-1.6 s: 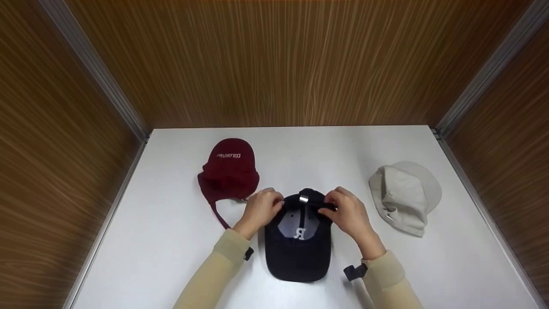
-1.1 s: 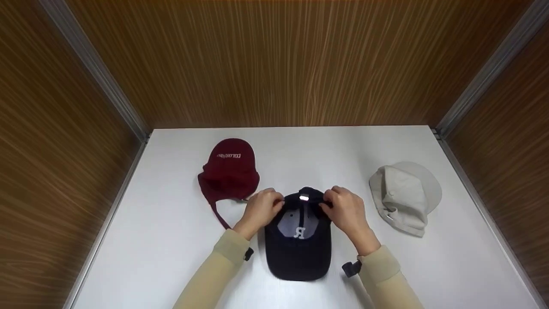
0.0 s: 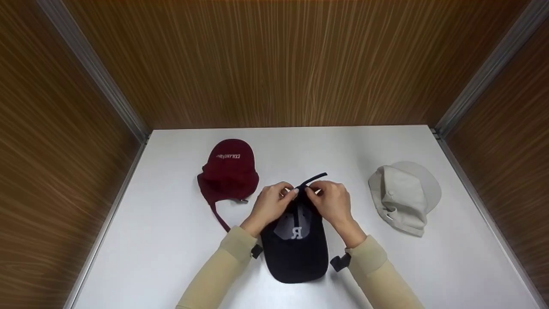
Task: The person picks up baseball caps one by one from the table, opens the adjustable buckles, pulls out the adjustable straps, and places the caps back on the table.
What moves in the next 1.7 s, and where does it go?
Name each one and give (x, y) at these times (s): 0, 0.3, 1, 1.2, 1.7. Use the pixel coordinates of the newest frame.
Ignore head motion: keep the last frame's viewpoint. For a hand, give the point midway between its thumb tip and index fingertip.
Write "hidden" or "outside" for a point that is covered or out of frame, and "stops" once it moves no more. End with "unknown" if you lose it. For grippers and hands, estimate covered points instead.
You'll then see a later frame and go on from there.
left hand: (301, 188) (302, 188) (301, 185) (298, 189) (288, 185)

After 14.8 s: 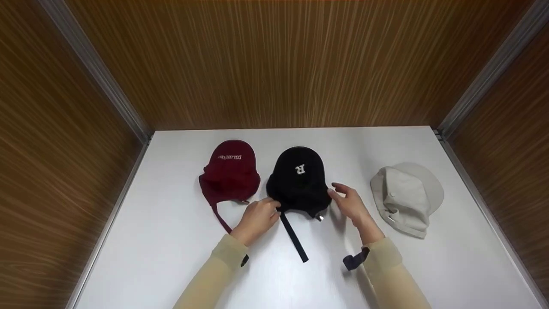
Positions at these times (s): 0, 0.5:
left hand: (284, 207) (291, 216)
right hand: (335, 185) (322, 191)

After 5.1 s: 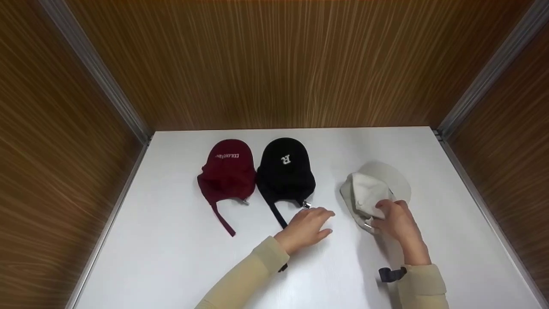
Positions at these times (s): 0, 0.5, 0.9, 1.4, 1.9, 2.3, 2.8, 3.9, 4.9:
off-white baseball cap: (375, 196) (362, 203) (359, 205) (358, 205) (358, 207) (356, 214) (361, 211) (349, 202) (340, 194)
left hand: (337, 220) (344, 211) (344, 210) (342, 208) (343, 205) (349, 199) (349, 190) (337, 180) (341, 209)
right hand: (379, 212) (370, 223) (368, 226) (367, 227) (369, 227) (376, 219) (385, 215) (371, 209) (358, 195)

